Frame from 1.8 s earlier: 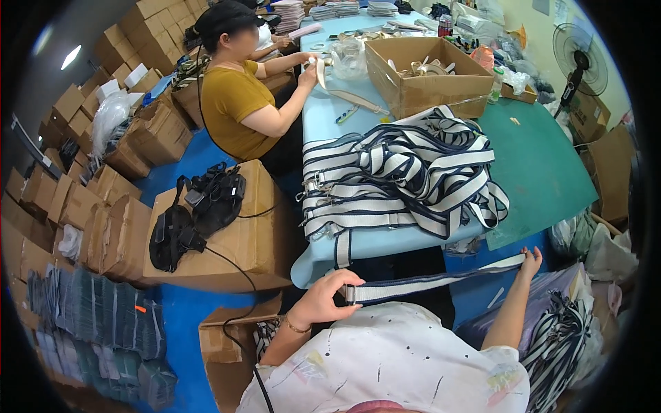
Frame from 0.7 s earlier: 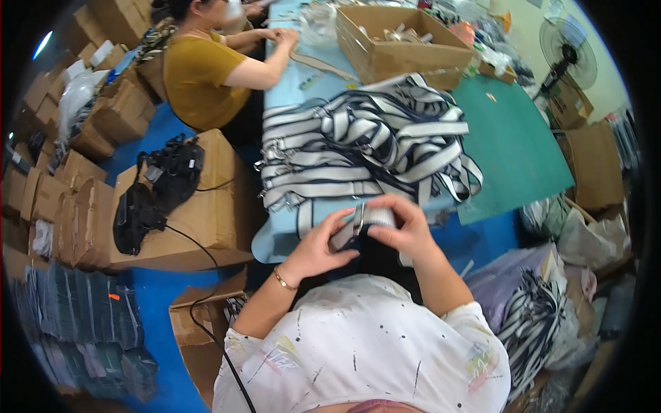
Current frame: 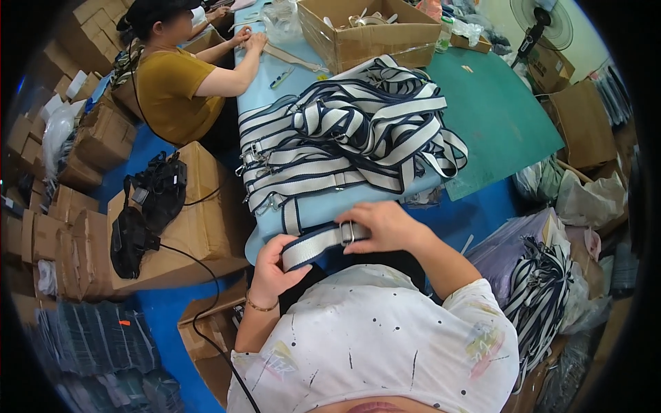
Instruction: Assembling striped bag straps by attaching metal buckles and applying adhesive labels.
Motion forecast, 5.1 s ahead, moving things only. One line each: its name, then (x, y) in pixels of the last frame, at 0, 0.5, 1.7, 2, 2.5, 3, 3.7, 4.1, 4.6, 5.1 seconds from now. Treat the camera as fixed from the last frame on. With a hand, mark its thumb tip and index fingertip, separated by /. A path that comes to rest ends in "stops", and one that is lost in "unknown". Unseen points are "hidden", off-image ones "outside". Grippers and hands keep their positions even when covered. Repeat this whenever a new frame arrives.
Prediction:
white and navy striped strap with metal buckle: (325, 240) (332, 263) (353, 252) (354, 252) (381, 252) (416, 247) (373, 267) (381, 235) (383, 253) (427, 239)
left hand: (311, 267)/(302, 243) (301, 266)/(314, 246) (351, 269)/(343, 221) (367, 271)/(349, 231) (375, 269)/(370, 243) (382, 272)/(378, 251) (379, 281)/(368, 262) (363, 258)/(353, 233) (376, 274)/(377, 215) (337, 296)/(336, 289)
right hand: (350, 251)/(343, 220) (354, 248)/(340, 230) (366, 256)/(379, 242) (360, 260)/(363, 247) (402, 249)/(393, 236) (455, 241)/(453, 227) (376, 273)/(371, 253) (415, 233)/(405, 207) (392, 267)/(371, 239) (529, 190)/(514, 168)

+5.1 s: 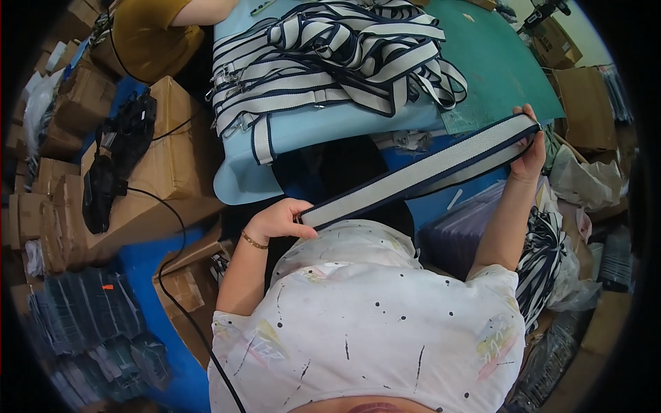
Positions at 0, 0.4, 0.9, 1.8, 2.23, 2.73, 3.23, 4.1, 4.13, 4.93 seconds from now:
white and navy striped strap with metal buckle: (423, 171) (404, 175) (356, 200) (345, 208) (345, 203) (352, 199) (355, 201) (338, 194) (339, 194) (369, 206)
left hand: (316, 236)/(315, 229) (322, 224)/(323, 223) (325, 219)/(328, 221) (333, 222)/(331, 212) (348, 215)/(338, 193) (350, 213)/(344, 189) (354, 219)/(347, 198) (337, 179)/(337, 179) (338, 181)/(336, 179) (351, 220)/(354, 206)
right hand: (539, 136)/(522, 111) (481, 141)/(482, 124) (394, 196)/(383, 171) (348, 214)/(336, 189) (347, 204)/(343, 192) (359, 198)/(355, 186) (361, 204)/(355, 192) (357, 193)/(353, 190) (357, 193)/(353, 191) (386, 205)/(380, 194)

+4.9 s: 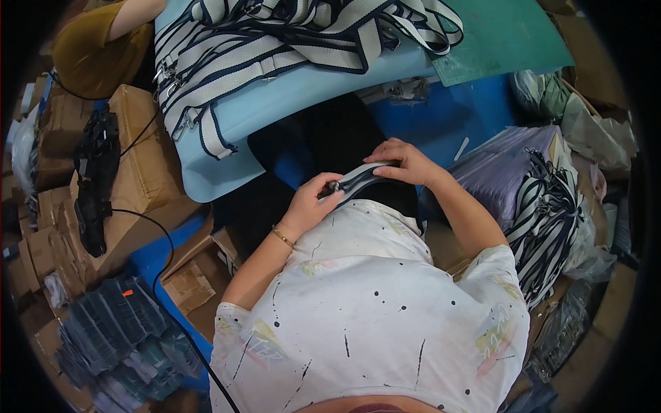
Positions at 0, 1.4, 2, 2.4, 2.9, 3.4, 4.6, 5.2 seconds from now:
white and navy striped strap with metal buckle: (358, 178) (368, 187) (368, 185) (369, 186) (370, 193) (365, 190) (338, 197) (321, 169)
left hand: (339, 196)/(341, 179) (336, 207)/(335, 184) (332, 201)/(341, 185) (332, 208)/(342, 184) (338, 209)/(352, 180) (339, 208)/(340, 184) (338, 211)/(338, 211) (271, 215)/(275, 206)
right hand: (378, 175)/(370, 162) (393, 171)/(398, 172) (393, 173)/(403, 172) (395, 170)/(407, 170) (404, 178)/(419, 174) (397, 180)/(415, 177) (337, 182)/(351, 174) (376, 123)/(387, 121)

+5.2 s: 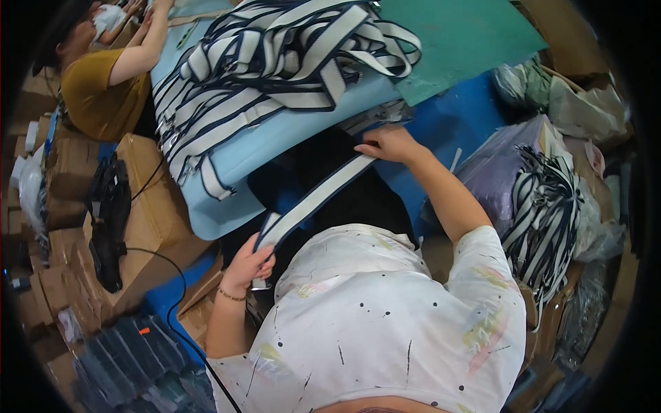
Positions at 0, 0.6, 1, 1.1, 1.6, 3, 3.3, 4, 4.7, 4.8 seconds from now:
white and navy striped strap with metal buckle: (313, 200) (330, 216) (317, 222) (316, 225) (313, 230) (332, 231) (323, 242) (325, 249) stops
left hand: (271, 246)/(275, 239) (296, 245)/(306, 239) (288, 255)/(293, 256) (283, 268)/(284, 265) (266, 288)/(253, 270) (324, 240)/(324, 231) (316, 247)/(317, 240) (316, 249)/(315, 240) (309, 251)/(310, 243) (310, 251)/(311, 244)
right hand: (359, 151)/(370, 147) (361, 161)/(366, 154) (364, 205)/(349, 176) (360, 204)/(350, 178) (373, 197)/(369, 170) (339, 243)/(328, 209) (328, 251)/(315, 224) (330, 263)/(313, 235) (329, 269)/(313, 239) (327, 269)/(313, 240)

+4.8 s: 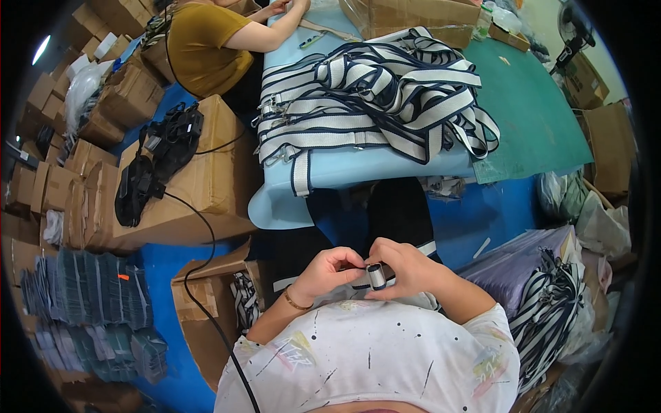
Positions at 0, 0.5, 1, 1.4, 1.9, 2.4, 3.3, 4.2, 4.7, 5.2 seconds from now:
white and navy striped strap with metal buckle: (374, 276) (372, 279) (376, 273) (380, 274) (378, 259) (374, 260) (418, 239) (438, 238) (385, 251) (380, 252)
left hand: (360, 272)/(363, 266) (357, 274)/(361, 268) (363, 273)/(368, 266) (367, 271)/(372, 265) (392, 274)/(383, 223) (381, 270)/(376, 246) (330, 294)/(334, 292) (373, 258)/(373, 261) (371, 249)/(368, 258) (372, 252)/(372, 260)
right hand: (370, 292)/(370, 262) (372, 295)/(371, 264) (376, 293)/(377, 264) (372, 294)/(375, 260) (381, 241)/(387, 227) (373, 247)/(378, 230) (487, 225)/(471, 188) (505, 217)/(508, 208) (390, 258)/(392, 233) (379, 261)/(385, 233)

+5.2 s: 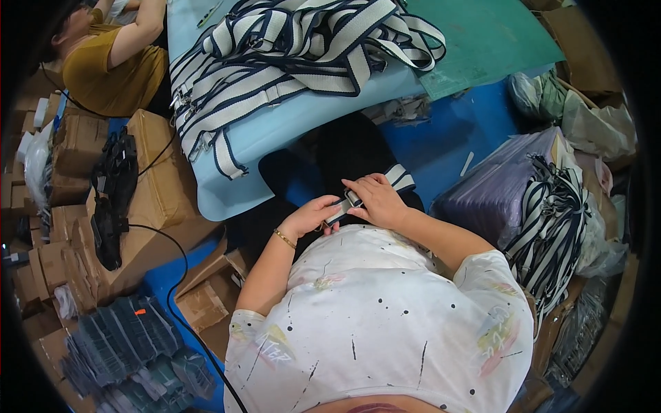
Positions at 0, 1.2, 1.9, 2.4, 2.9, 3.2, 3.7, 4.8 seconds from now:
white and navy striped strap with metal buckle: (348, 203) (370, 192) (369, 197) (340, 225) (348, 211) (347, 196) (342, 196) (335, 196)
left hand: (340, 205)/(344, 213) (349, 203)/(347, 199) (344, 212)/(339, 204) (327, 234)/(328, 217) (348, 215)/(344, 217) (323, 217)/(325, 219) (316, 224)/(320, 227) (312, 226)/(313, 221)
right hand: (350, 213)/(346, 181) (383, 157)/(389, 160) (387, 193)/(390, 175) (359, 226)/(364, 210) (357, 211)/(352, 189) outside unknown

